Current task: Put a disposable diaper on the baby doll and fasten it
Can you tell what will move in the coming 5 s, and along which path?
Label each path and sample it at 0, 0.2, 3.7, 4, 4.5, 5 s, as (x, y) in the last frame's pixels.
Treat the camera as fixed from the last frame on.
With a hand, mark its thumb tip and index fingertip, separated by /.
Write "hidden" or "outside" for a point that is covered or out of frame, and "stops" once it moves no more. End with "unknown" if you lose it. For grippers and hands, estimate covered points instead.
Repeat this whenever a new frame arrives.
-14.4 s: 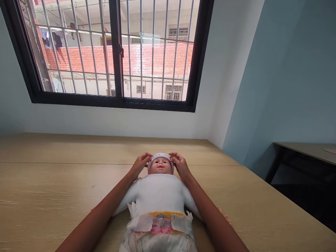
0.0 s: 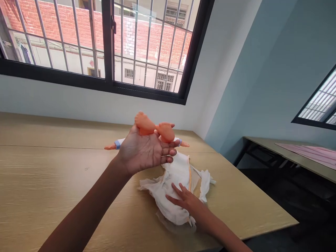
baby doll in white suit: (151, 132) (151, 131) (151, 154) stops
white disposable diaper: (173, 190) hidden (150, 195) stops

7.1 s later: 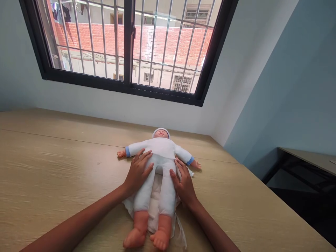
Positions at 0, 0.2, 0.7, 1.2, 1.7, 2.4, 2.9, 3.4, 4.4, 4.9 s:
left hand: (152, 164)/(154, 155) (152, 164)/(155, 153) (154, 165)/(156, 165) (157, 168)/(162, 159) (157, 170)/(162, 168) (158, 170)/(163, 164) (155, 166)/(152, 153) (155, 163)/(150, 154) (149, 160)/(150, 148) (149, 164)/(151, 152)
right hand: (171, 171)/(174, 160) (175, 170)/(176, 160) (175, 170)/(174, 167) (164, 171)/(162, 159) (165, 174)/(162, 166) (165, 173)/(160, 162) (171, 168)/(174, 158) (170, 167)/(172, 159) (173, 166)/(178, 154) (170, 169)/(175, 159)

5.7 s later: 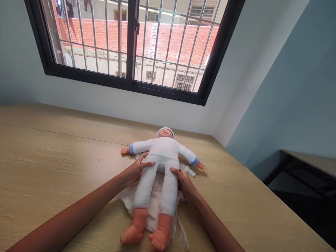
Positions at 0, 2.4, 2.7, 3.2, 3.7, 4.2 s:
left hand: (154, 162)/(154, 152) (152, 165)/(155, 155) (157, 168)/(157, 156) (154, 170)/(156, 152) (154, 171)/(155, 152) (155, 174)/(153, 156)
right hand: (172, 167)/(167, 164) (171, 167)/(170, 161) (169, 171)/(167, 158) (171, 171)/(168, 157) (169, 173)/(169, 157) (167, 175)/(169, 159)

